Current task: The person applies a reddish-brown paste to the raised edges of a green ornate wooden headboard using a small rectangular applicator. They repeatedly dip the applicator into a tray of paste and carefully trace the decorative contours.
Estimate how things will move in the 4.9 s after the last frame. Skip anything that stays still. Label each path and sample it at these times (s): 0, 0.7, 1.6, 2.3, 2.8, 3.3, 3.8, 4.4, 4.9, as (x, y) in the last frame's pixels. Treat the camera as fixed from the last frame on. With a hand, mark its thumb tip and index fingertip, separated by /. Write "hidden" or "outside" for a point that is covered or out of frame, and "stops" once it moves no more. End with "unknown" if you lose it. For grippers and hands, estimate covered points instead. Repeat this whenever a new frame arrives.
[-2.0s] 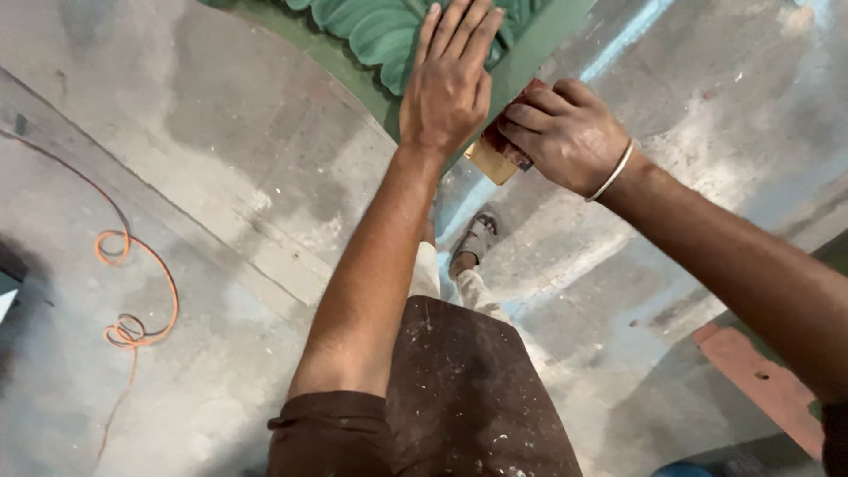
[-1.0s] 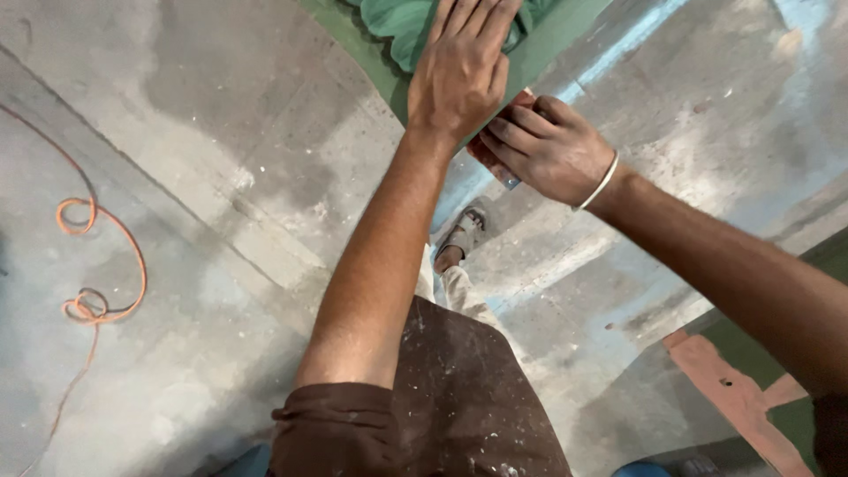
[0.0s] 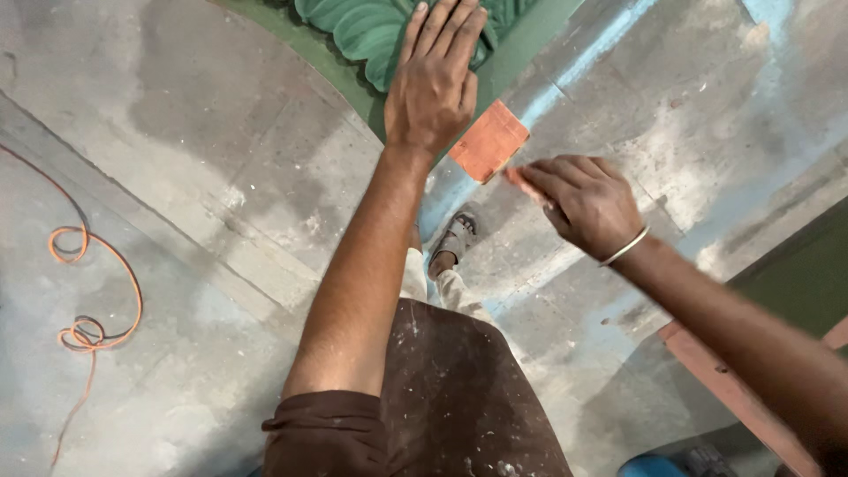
small rectangular putty scraper: (530, 187) (504, 139) (505, 122) (485, 201) (485, 222) (447, 189) (409, 178) (382, 173) (408, 282)
left hand: (461, 63)/(478, 8) (455, 64)/(480, 5) (457, 68)/(482, 15) (468, 229)/(475, 204) (465, 217)/(476, 194) (430, 178)/(447, 154) (392, 174)/(416, 141) (363, 172)/(388, 148) (399, 251)/(432, 249)
right hand: (545, 199)/(523, 167) (514, 170)/(512, 131) (504, 148)/(512, 116) (492, 229)/(498, 197) (559, 262)/(554, 222) (533, 256)/(519, 227) (473, 160)/(495, 111) (434, 201)/(454, 153) (506, 295)/(475, 268)

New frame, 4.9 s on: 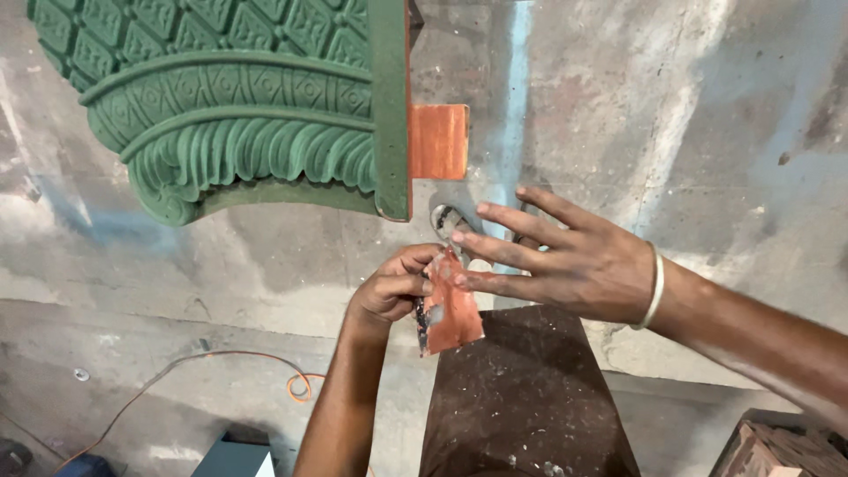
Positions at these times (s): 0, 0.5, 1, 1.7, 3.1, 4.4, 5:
small rectangular putty scraper: (449, 307) (393, 251) (392, 255) (369, 268) hidden hidden hidden
left hand: (423, 288)/(451, 266) (371, 243)/(390, 218) (370, 250)/(390, 221) (346, 254)/(376, 227) unknown
right hand: (529, 266)/(457, 277) (463, 197)/(453, 130) (442, 224)/(423, 179) (394, 160)/(418, 90) unknown

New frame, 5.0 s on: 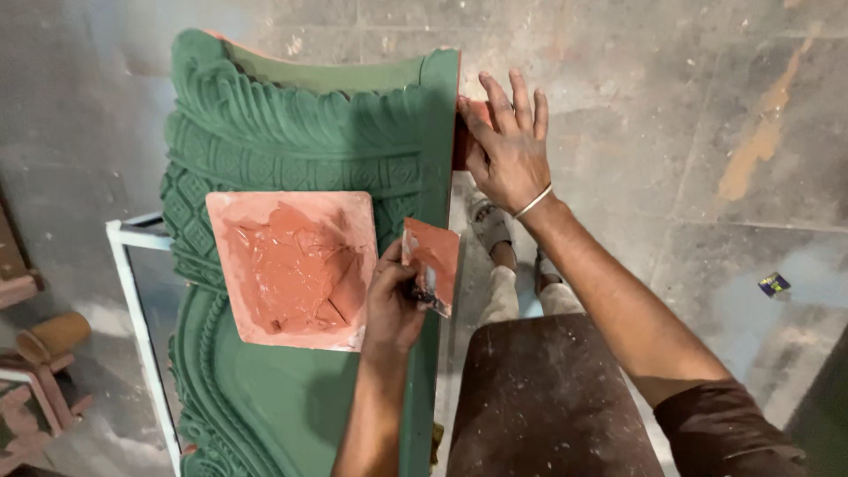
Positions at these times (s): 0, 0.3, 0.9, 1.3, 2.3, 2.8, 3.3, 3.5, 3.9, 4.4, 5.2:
small rectangular putty scraper: (429, 265) (426, 268) (473, 266) (471, 264) (438, 276) (516, 366) outside outside outside outside (393, 431)
left hand: (409, 269)/(420, 242) (405, 271)/(419, 246) (438, 254)/(466, 226) (443, 251)/(471, 226) (413, 267)/(435, 245) (483, 352)/(518, 321) outside outside outside outside outside/(386, 465)
right hand: (484, 148)/(464, 108) (488, 215)/(457, 184) (504, 117)/(492, 90) (497, 110)/(469, 101) (475, 237)/(456, 198) (612, 364)/(552, 322) outside outside outside outside (427, 432)/(439, 422)

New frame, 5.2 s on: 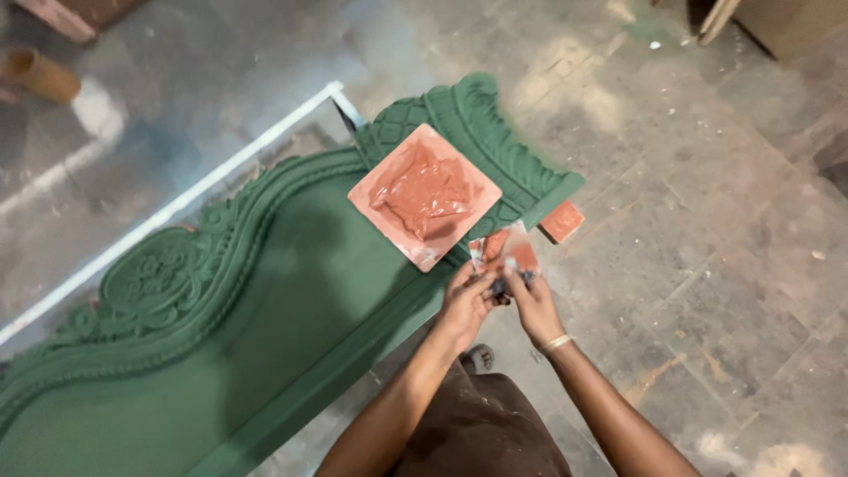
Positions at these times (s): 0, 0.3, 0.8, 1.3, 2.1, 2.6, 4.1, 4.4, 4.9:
small rectangular putty scraper: (504, 257) (456, 197) (462, 213) (484, 176) (514, 119) (464, 178) (468, 168) (446, 177) (458, 201)
square pink tray of paste: (424, 196) (424, 196) (424, 189) (423, 198) (463, 152) stops
left hand: (486, 274)/(491, 266) (452, 269)/(447, 265) (420, 243)/(394, 243) (406, 229)/(379, 237) (442, 194)/(425, 195) (455, 216)/(440, 208) (437, 278)/(438, 260) (441, 279)/(441, 270) (414, 367)/(408, 362)
right hand: (511, 273)/(503, 283) (478, 216)/(467, 194) (468, 238)/(457, 224) (488, 165)/(492, 174) (523, 107)/(521, 114) (476, 192)/(463, 178) (479, 183)/(468, 169) (451, 191)/(445, 181) (473, 209)/(460, 196)

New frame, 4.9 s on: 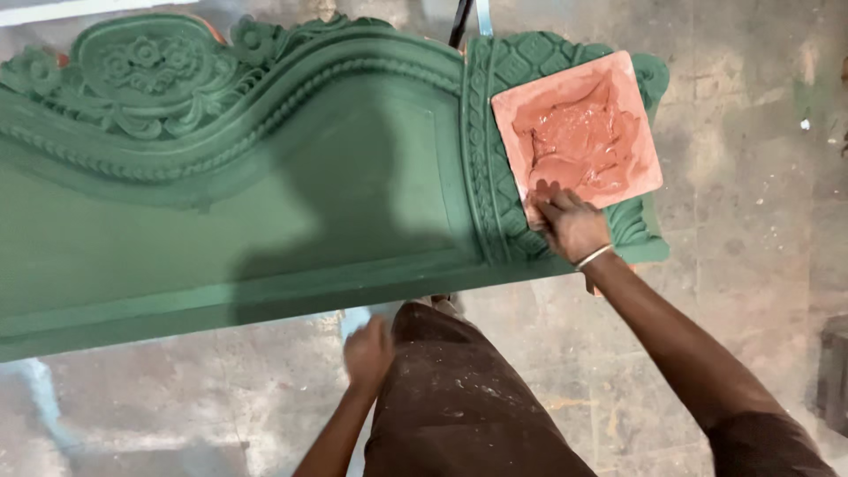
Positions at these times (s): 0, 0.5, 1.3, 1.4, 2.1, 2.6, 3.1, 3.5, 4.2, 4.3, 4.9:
small rectangular putty scraper: (538, 205) (516, 205) (455, 233) (458, 236) (464, 220) (450, 193) (444, 165) (446, 178) (454, 141) (461, 126) (448, 123)
left hand: (386, 331)/(383, 322) (426, 348)/(415, 342) (411, 250)/(392, 231) (414, 251)/(394, 231) (414, 247)/(395, 226) (398, 175)/(388, 153) (403, 178)/(389, 152) (407, 181)/(393, 153) (413, 183)/(398, 155) (410, 181)/(396, 153) (397, 156)/(390, 115)
right hand: (547, 224)/(544, 201) (535, 214)/(503, 205) (470, 233)/(449, 234) (472, 236)/(455, 238) (472, 225)/(459, 223) (463, 190)/(446, 191) (454, 168)/(436, 170) (462, 168)/(443, 169) (467, 141)/(451, 146) (473, 123)/(462, 125) (449, 139)/(456, 130)

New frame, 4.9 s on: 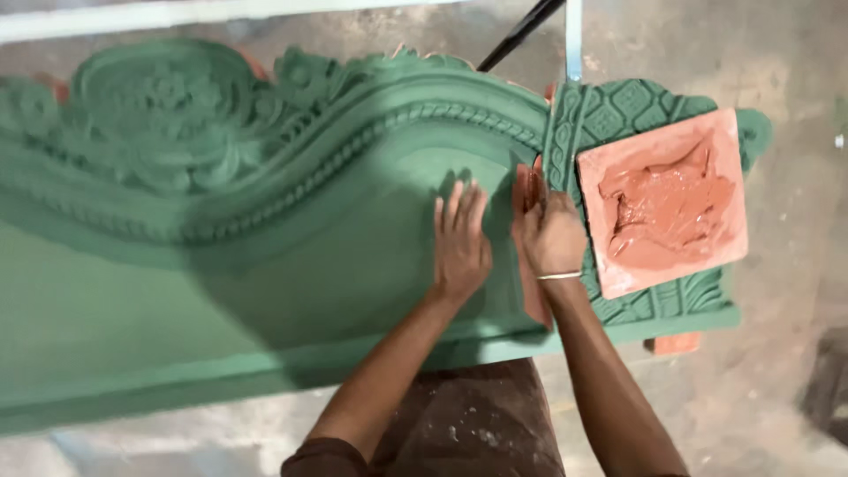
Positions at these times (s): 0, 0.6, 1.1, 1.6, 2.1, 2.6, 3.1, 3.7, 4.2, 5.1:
small rectangular putty scraper: (534, 187) (528, 170) (530, 164) (517, 240) (533, 238) (530, 262) (524, 262) (544, 294) (638, 279) (641, 270)
left hand: (479, 231)/(481, 191) (484, 158)/(504, 114) (484, 161)/(506, 117) (489, 172)/(521, 142) (494, 180)/(525, 150) (492, 180)/(522, 148) (496, 219)/(521, 184) (495, 221)/(522, 185) (494, 218)/(520, 184) (553, 287)/(560, 283)
right hand: (536, 207)/(542, 194) (528, 185)/(535, 174) (526, 179)/(531, 168) (508, 270)/(515, 245) (527, 244)/(538, 228) (523, 286)/(537, 260) (518, 284)/(525, 265) (542, 309)/(552, 289) (639, 301)/(643, 286) (651, 289)/(646, 281)

